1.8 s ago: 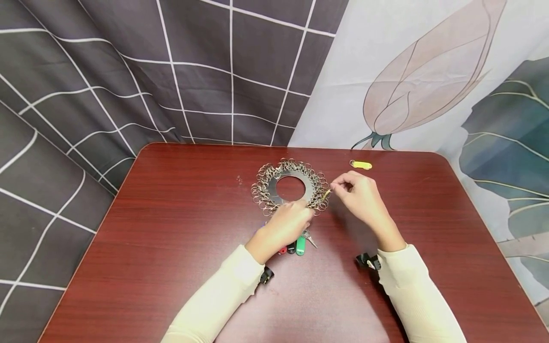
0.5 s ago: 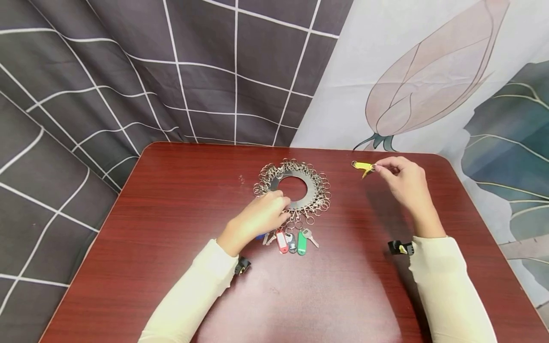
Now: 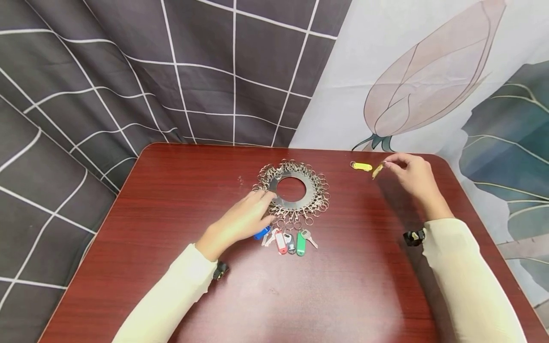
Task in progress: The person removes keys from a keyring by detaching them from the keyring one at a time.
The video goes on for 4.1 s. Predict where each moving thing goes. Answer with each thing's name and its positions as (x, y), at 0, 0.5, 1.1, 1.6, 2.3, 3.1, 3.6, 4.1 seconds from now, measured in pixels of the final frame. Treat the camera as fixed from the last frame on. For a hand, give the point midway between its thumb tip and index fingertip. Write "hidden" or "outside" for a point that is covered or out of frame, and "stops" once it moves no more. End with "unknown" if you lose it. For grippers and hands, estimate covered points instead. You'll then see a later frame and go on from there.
key with yellow tag: (377, 171) (380, 171) (368, 175) stops
left hand: (278, 208) (261, 210) (260, 211) (264, 212) (268, 205) (279, 205) (287, 220) (290, 226)
right hand: (391, 162) (391, 165) (373, 169) (363, 169) (357, 167) (320, 205) (307, 225) (308, 228)

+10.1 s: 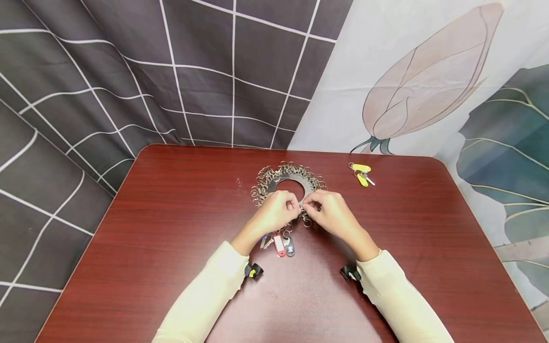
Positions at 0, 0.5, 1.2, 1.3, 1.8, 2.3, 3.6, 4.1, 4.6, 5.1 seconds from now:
key with green tag: (300, 217) (299, 218) hidden hidden hidden (300, 219) (323, 195) (345, 187) (371, 181) (388, 186)
left hand: (302, 211) (303, 211) (304, 213) (304, 213) (304, 215) (304, 214) (308, 232) (297, 210) (276, 205) (264, 210)
right hand: (307, 207) (306, 208) (307, 208) (307, 208) (310, 206) (308, 208) (336, 188) (358, 178) (384, 171) (400, 178)

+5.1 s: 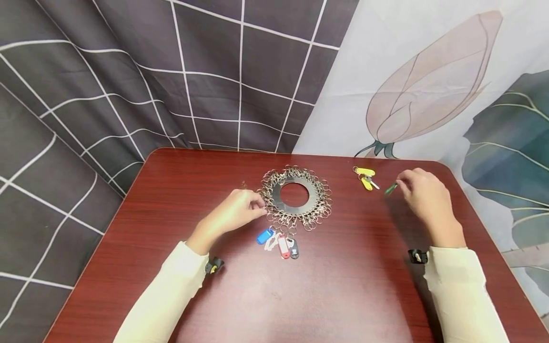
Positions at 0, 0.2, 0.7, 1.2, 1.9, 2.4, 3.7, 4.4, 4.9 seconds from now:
key with green tag: (391, 189) (393, 191) (382, 190) (376, 195) hidden hidden (370, 191) stops
key with black tag: (293, 249) (293, 249) (293, 249) (293, 249) (293, 249) (293, 249) (293, 249) (296, 242) (298, 233)
left hand: (269, 211) (269, 214) (263, 217) (263, 221) (274, 219) (280, 223) (288, 235) (293, 232) (293, 224)
right hand: (403, 181) (403, 185) (396, 184) (380, 184) (368, 188) (361, 190) (297, 234) (301, 226) (302, 219)

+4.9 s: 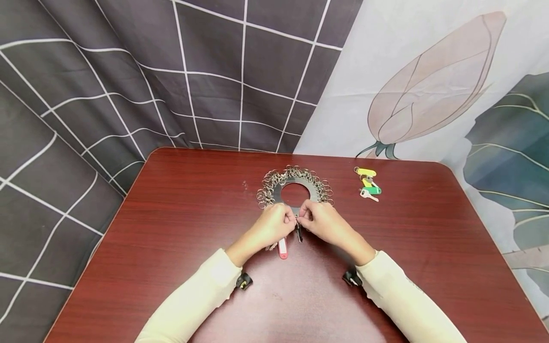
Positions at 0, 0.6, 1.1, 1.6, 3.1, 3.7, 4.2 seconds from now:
key with black tag: (299, 233) (300, 235) (307, 239) (313, 234) (312, 229) (312, 225) (307, 222)
left hand: (294, 225) (301, 227) (302, 232) (304, 226) (308, 220) (306, 217) (305, 215)
right hand: (304, 219) (303, 225) (309, 228) (315, 225) (314, 218) (313, 216) (309, 216)

